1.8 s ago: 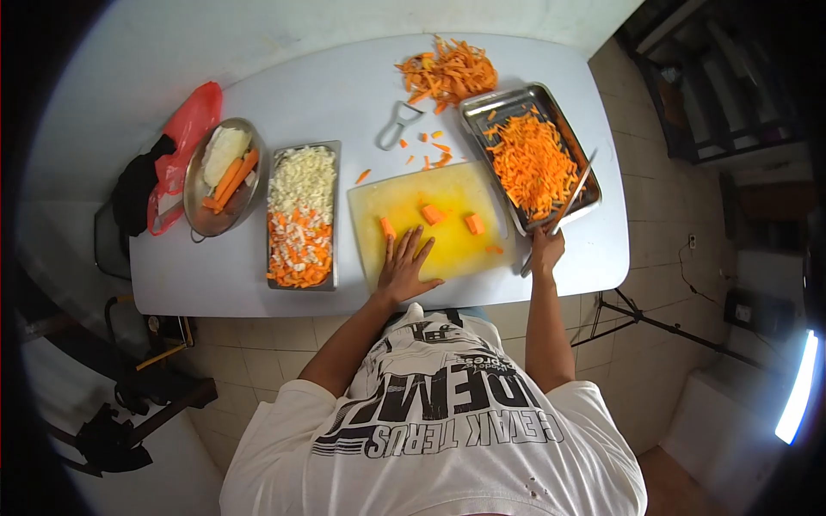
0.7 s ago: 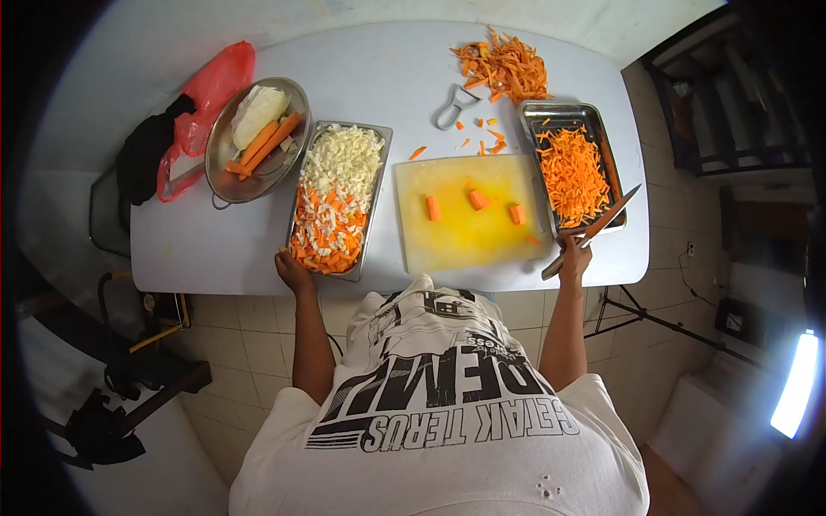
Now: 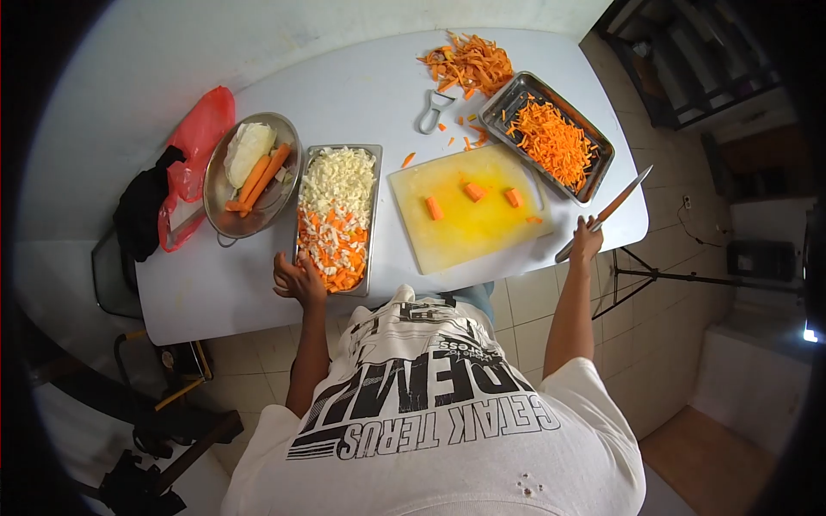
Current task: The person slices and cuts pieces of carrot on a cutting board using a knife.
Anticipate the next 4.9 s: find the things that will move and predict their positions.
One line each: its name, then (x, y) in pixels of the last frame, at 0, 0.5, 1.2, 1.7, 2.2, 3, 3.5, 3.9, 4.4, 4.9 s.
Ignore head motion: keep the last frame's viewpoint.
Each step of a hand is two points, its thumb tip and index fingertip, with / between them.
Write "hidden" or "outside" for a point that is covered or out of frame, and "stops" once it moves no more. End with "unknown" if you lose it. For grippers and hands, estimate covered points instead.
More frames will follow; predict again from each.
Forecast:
kitchen knife: (607, 212) (499, 225) (485, 221) (482, 227) (481, 225) (472, 229) (478, 233) (482, 233) (472, 222) (470, 227)
left hand: (301, 255)/(281, 255) (433, 219)/(428, 200) (451, 215)/(441, 204) (449, 215)/(441, 208) (444, 219)/(440, 206) (442, 220)/(441, 213) (470, 184)/(451, 162) (447, 219)/(441, 206) (446, 217)/(440, 206) (440, 215)/(439, 210)
right hand: (579, 217)/(586, 217) (488, 255)/(496, 259) (509, 255)/(500, 223) (509, 257)/(494, 231) (511, 256)/(495, 227) (503, 262)/(482, 231) (502, 259)/(486, 232) (509, 266)/(496, 239) (500, 253)/(486, 227) (501, 262)/(483, 232)

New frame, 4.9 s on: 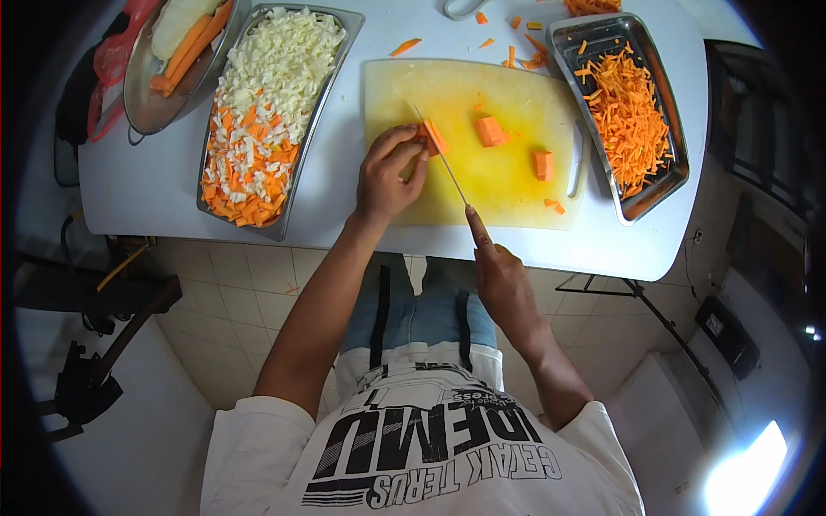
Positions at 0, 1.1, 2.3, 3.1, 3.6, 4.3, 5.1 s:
kitchen knife: (458, 188) (489, 206) (479, 238) (468, 229) (489, 225) (471, 228) (473, 219)
carrot piece: (430, 138) (431, 152) (445, 164) (448, 160) (442, 163) (442, 163) (444, 172)
left hand: (419, 152)/(420, 142) (434, 163)/(419, 139) (442, 185)/(441, 172) (537, 168)/(542, 129) (442, 188)/(441, 157) (439, 181)/(436, 162) (462, 98)/(435, 69)
right hand: (481, 257)/(474, 208) (502, 271)/(504, 259) (487, 305)/(495, 261) (473, 276)/(481, 238) (494, 285)/(508, 244) (477, 296)/(488, 253) (489, 295)/(494, 250)

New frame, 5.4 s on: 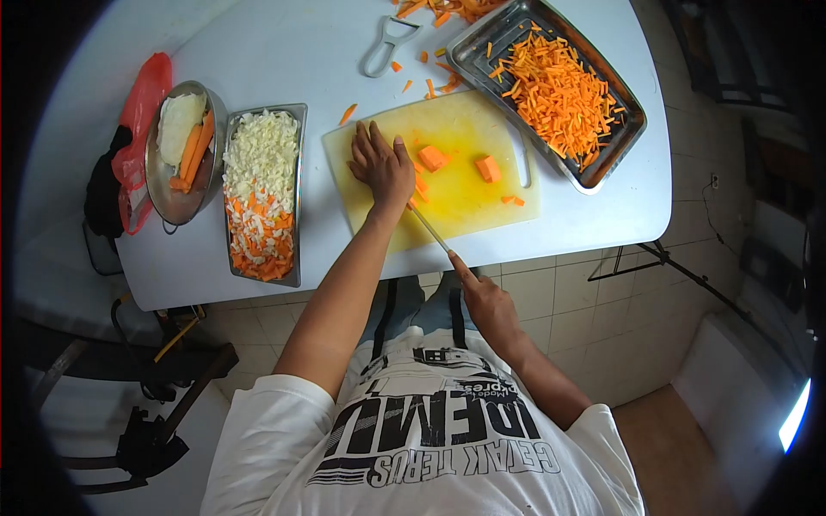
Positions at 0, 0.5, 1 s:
left hand: (398, 142)/(371, 125) (371, 175)/(356, 158) (378, 194)/(377, 192)
right hand: (471, 292)/(455, 253) (458, 286)/(460, 249) (452, 296)/(450, 259)

